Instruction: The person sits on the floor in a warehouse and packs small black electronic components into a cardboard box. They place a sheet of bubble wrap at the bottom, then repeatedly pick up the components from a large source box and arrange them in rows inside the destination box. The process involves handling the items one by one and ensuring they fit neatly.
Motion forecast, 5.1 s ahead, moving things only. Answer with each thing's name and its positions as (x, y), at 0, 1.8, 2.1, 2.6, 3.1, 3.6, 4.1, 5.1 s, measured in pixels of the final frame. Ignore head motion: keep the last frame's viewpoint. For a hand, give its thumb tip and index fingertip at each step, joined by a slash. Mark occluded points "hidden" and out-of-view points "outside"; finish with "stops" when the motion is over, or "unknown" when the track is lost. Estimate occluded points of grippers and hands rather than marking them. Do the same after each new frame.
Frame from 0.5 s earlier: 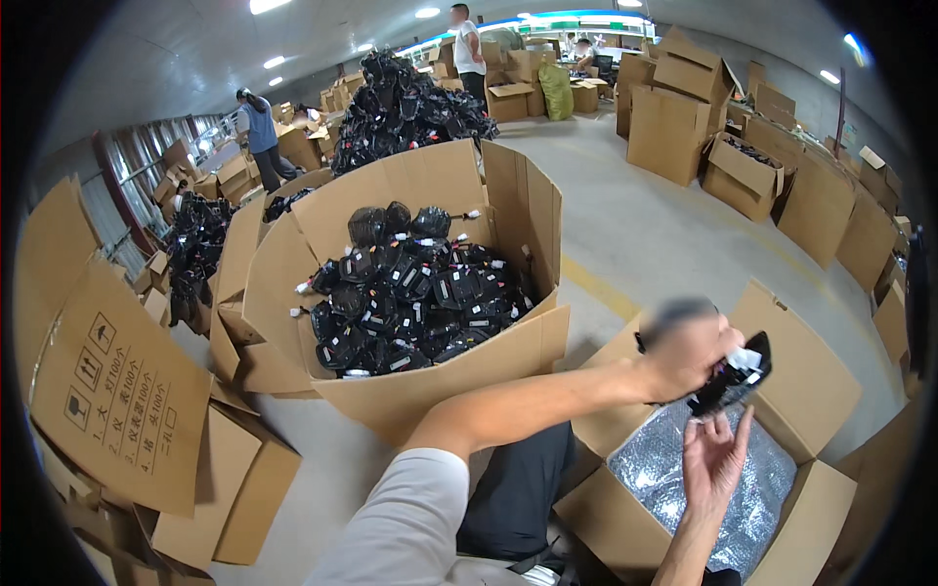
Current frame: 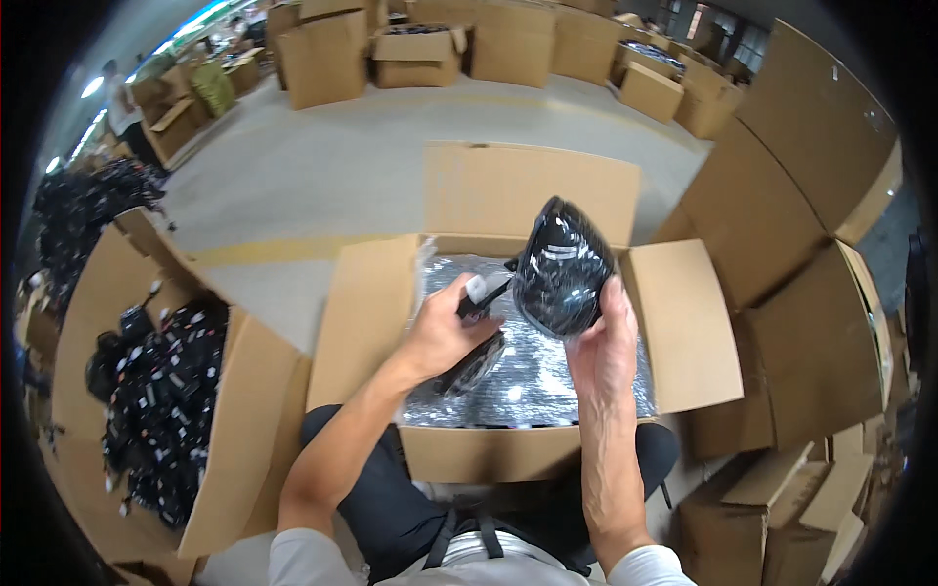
black plastic-wrapped electronic component: (563, 270) (429, 267) stops
black plastic-wrapped electronic component: (476, 366) (417, 411) (436, 338) (435, 315) (528, 253) (493, 286) (508, 270) (464, 273)
black plastic-wrapped electronic component: hidden (428, 404) (418, 369) (421, 357) (424, 348) (407, 308) (377, 322) (572, 274)
left hand: (495, 319)/(492, 291) (481, 355)/(489, 352) (432, 289)/(442, 293) (431, 280)/(435, 270) (452, 283)/(450, 265) (380, 260)/(391, 265) (333, 259)/(344, 249) (440, 281)/(437, 261)
right hand: (610, 280)/(586, 261) (474, 255)/(475, 261) (468, 279)/(488, 268) (500, 283)/(472, 283) (565, 255)/(545, 248) (525, 268)/(514, 269) (529, 260)/(529, 264) (586, 258)/(584, 262)

